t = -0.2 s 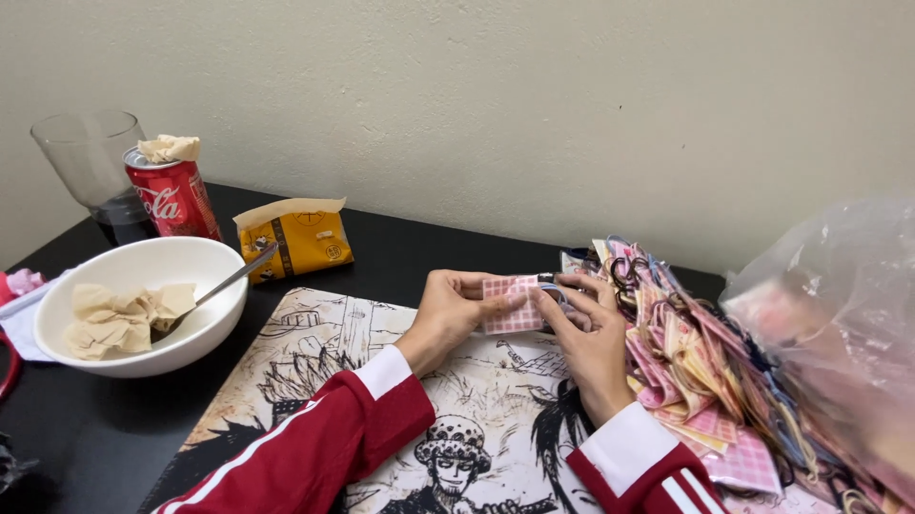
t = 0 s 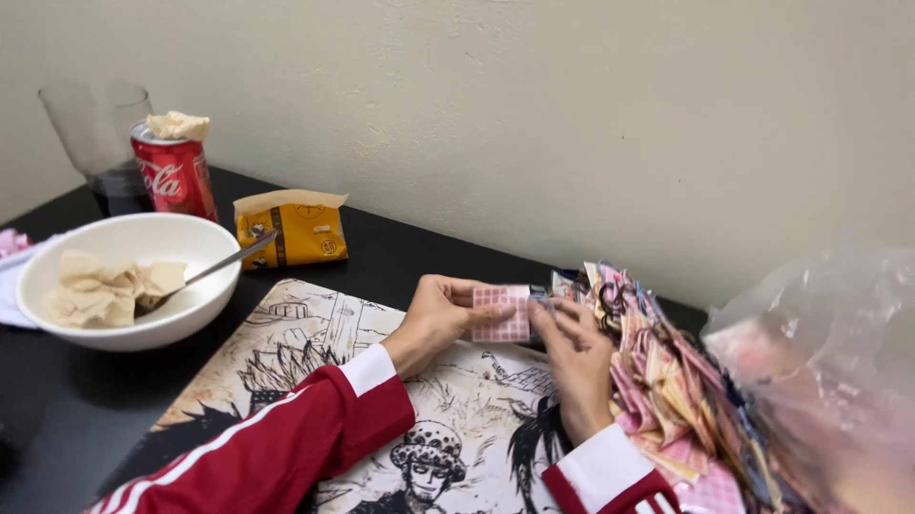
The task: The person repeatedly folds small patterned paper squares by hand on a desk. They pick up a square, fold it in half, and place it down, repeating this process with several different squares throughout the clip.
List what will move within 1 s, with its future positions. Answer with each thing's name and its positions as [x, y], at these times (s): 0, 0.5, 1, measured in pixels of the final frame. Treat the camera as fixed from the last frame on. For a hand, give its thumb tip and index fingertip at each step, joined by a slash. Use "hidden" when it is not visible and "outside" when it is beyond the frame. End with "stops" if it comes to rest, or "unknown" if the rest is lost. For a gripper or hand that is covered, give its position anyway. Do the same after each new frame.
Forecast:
pink checkered square: [500, 314] [502, 322] [515, 326]
right hand: [537, 312]/[529, 312] [518, 315]/[512, 307] [513, 314]/[514, 309]

